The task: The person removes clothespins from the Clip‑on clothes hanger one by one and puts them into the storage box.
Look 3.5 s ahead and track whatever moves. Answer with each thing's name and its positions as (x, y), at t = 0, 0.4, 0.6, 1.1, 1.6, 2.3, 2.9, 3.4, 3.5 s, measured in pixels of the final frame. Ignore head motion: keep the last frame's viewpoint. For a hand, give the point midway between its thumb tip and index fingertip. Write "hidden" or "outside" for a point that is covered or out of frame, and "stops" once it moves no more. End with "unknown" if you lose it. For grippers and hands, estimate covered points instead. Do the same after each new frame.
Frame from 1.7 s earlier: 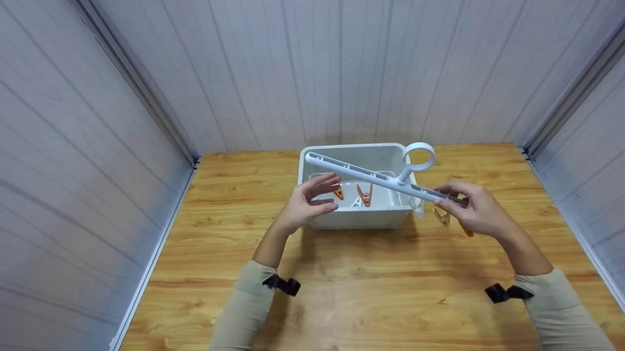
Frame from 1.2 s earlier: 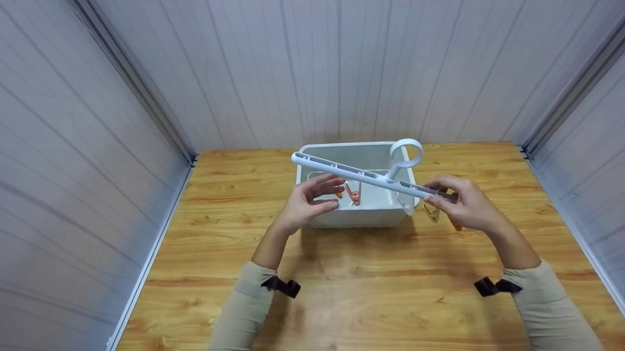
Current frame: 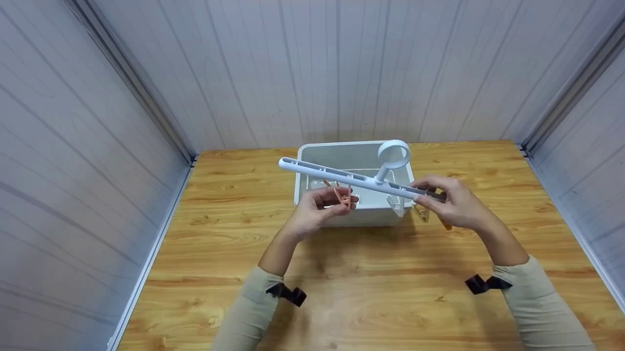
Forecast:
orange clothespin: (446, 224) (446, 225) (446, 227) (446, 226) (447, 226) (454, 227) (438, 231) (430, 237) (429, 237)
left hand: (347, 198) (347, 199) (345, 200) (345, 201) (344, 202) (337, 210) (337, 202) stops
right hand: (409, 193) (409, 195) (408, 196) (408, 196) (410, 198) (413, 200) (404, 202) (396, 204) (397, 204)

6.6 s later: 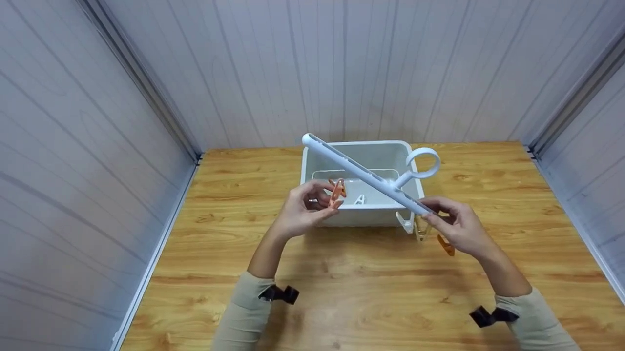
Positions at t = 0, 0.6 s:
white clip-on clothes hanger: (390, 189) (410, 190)
pink clothespin: (335, 195) (327, 182)
orange clothespin: (447, 246) (468, 250)
left hand: (333, 199) (325, 187)
right hand: (417, 208) (438, 209)

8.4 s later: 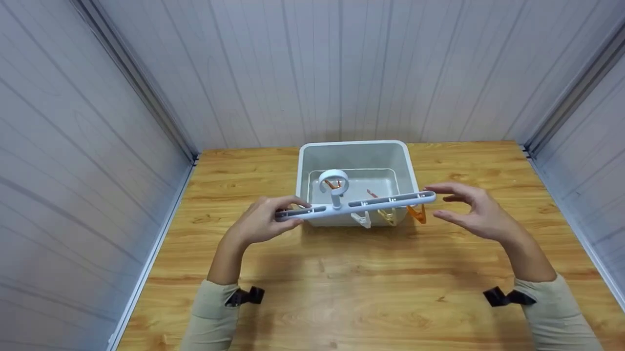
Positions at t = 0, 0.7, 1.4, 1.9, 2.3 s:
right hand: (428, 199) (427, 196) (420, 200) (417, 208) (418, 211)

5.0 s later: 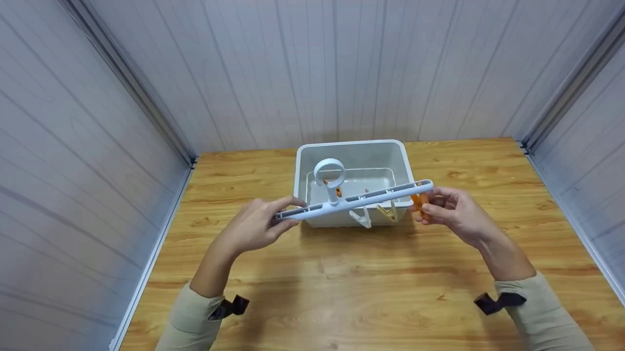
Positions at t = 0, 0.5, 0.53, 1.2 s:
orange clothespin: (421, 204) (420, 195) (420, 195) (422, 186)
right hand: (415, 202) (415, 189) stops

